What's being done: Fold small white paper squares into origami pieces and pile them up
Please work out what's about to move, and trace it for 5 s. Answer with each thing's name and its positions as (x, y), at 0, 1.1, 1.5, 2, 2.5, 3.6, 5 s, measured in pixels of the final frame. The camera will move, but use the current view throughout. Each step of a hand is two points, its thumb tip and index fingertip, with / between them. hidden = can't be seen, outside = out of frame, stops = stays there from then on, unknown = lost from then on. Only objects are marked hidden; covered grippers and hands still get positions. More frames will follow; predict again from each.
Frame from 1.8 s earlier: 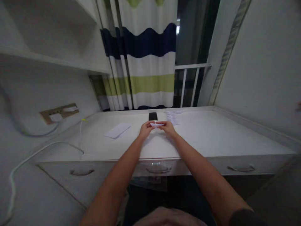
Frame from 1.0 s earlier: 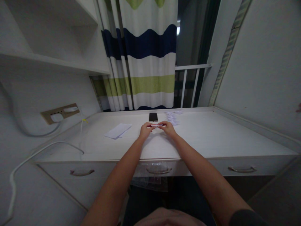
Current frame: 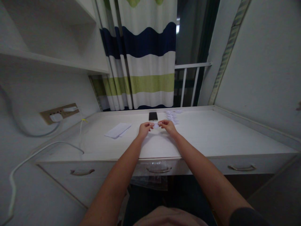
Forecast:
left hand: (154, 124)/(155, 125) (154, 122)/(155, 123) (157, 126)/(155, 124) (157, 126)/(154, 126) (157, 126)/(155, 127) (159, 129)/(156, 125) (156, 125)/(155, 125)

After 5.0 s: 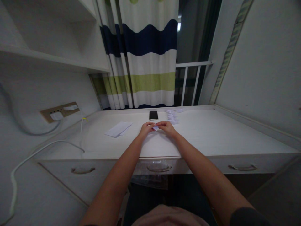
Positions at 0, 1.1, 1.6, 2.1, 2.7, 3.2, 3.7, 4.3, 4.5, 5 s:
left hand: (156, 124)/(155, 124) (160, 129)/(159, 126) (161, 130)/(159, 130) (161, 129)/(159, 132) (160, 128)/(156, 126) (155, 124)/(156, 123) (156, 123)/(156, 124) (157, 123)/(156, 125) stops

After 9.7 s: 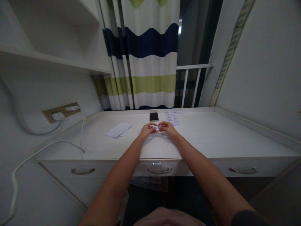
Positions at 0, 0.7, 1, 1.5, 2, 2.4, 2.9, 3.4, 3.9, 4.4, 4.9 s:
left hand: (158, 128)/(156, 126) (157, 125)/(156, 126) (156, 125)/(155, 127) (158, 125)/(157, 123) (157, 124)/(155, 126) (158, 127)/(156, 126) (158, 127)/(156, 127) (156, 123)/(153, 125) (152, 121)/(150, 123) (158, 126)/(153, 123) (158, 126)/(154, 124)

